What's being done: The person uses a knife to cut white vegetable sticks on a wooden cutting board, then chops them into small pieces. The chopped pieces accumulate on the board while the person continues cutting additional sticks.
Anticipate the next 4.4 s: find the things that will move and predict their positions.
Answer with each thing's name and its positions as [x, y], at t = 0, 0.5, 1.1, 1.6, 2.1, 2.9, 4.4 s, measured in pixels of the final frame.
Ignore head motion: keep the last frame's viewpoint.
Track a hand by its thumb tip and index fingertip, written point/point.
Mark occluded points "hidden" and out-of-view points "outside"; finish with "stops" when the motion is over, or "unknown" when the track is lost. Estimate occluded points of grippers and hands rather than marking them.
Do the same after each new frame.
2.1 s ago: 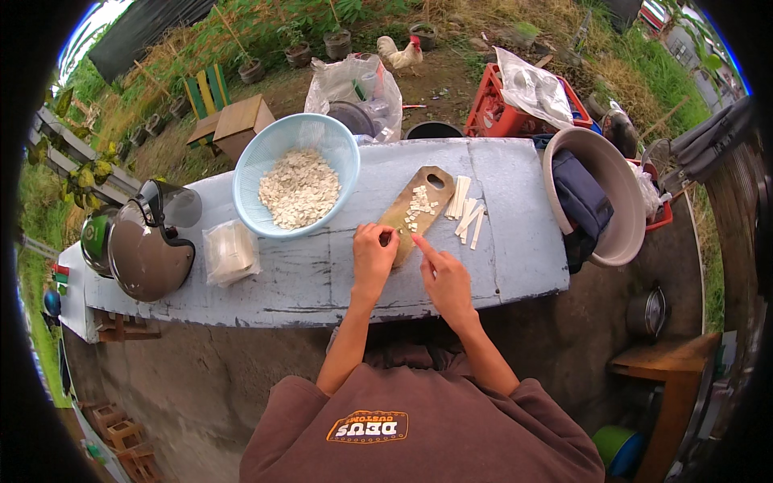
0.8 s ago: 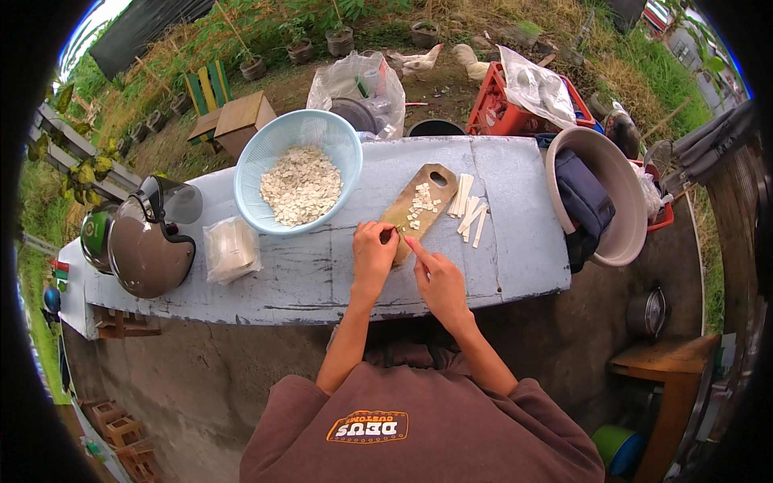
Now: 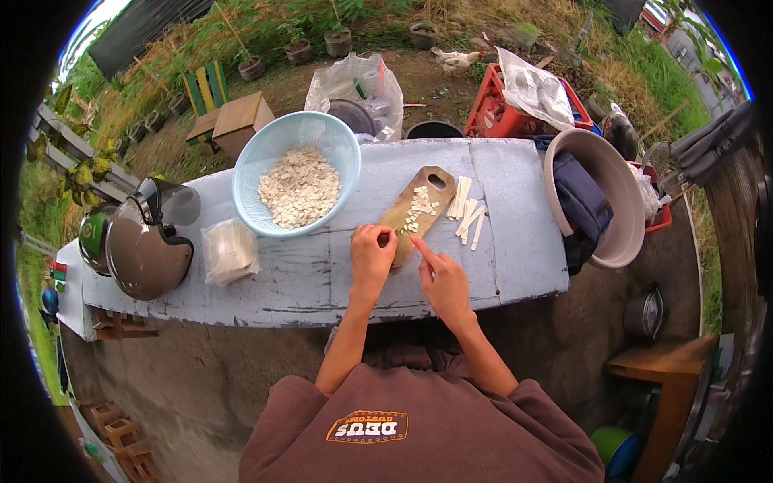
small pink-handled knife: [412, 237] [403, 242] [408, 240] [403, 243] [417, 237] [483, 228] [482, 227]
left hand: [392, 234]/[388, 234] [393, 235]/[389, 233] [392, 234]/[388, 233] [392, 234]/[388, 231] [395, 235]/[392, 232] [441, 200]/[442, 184] [435, 204]/[429, 195]
right hand: [422, 264]/[414, 237] [415, 267]/[407, 240] [420, 266]/[412, 239] [414, 267]/[406, 240] [427, 259]/[420, 234] [486, 246]/[486, 223] [485, 245]/[488, 224]

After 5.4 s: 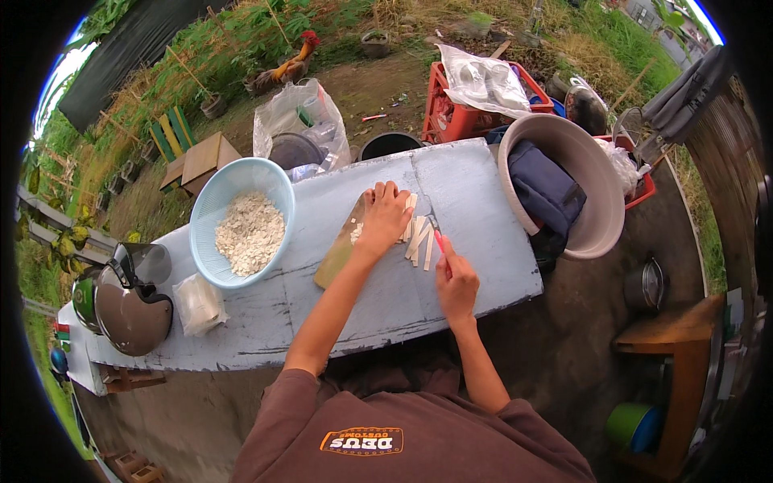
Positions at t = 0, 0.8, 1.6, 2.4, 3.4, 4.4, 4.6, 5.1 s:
small pink-handled knife: [438, 238] [438, 236] [373, 259] [366, 262] [369, 265] [365, 264] stops
white vegetable stick: hidden [403, 210] [352, 263] [353, 254] stops
left hand: [411, 211]/[406, 196] [409, 211]/[404, 204] [339, 274]/[334, 266] [354, 258]/[350, 256] [355, 258]/[351, 258] stops
right hand: [443, 258]/[444, 237] [443, 257]/[444, 235] [386, 274]/[377, 252] [381, 282]/[368, 259] [381, 285]/[370, 262] stops

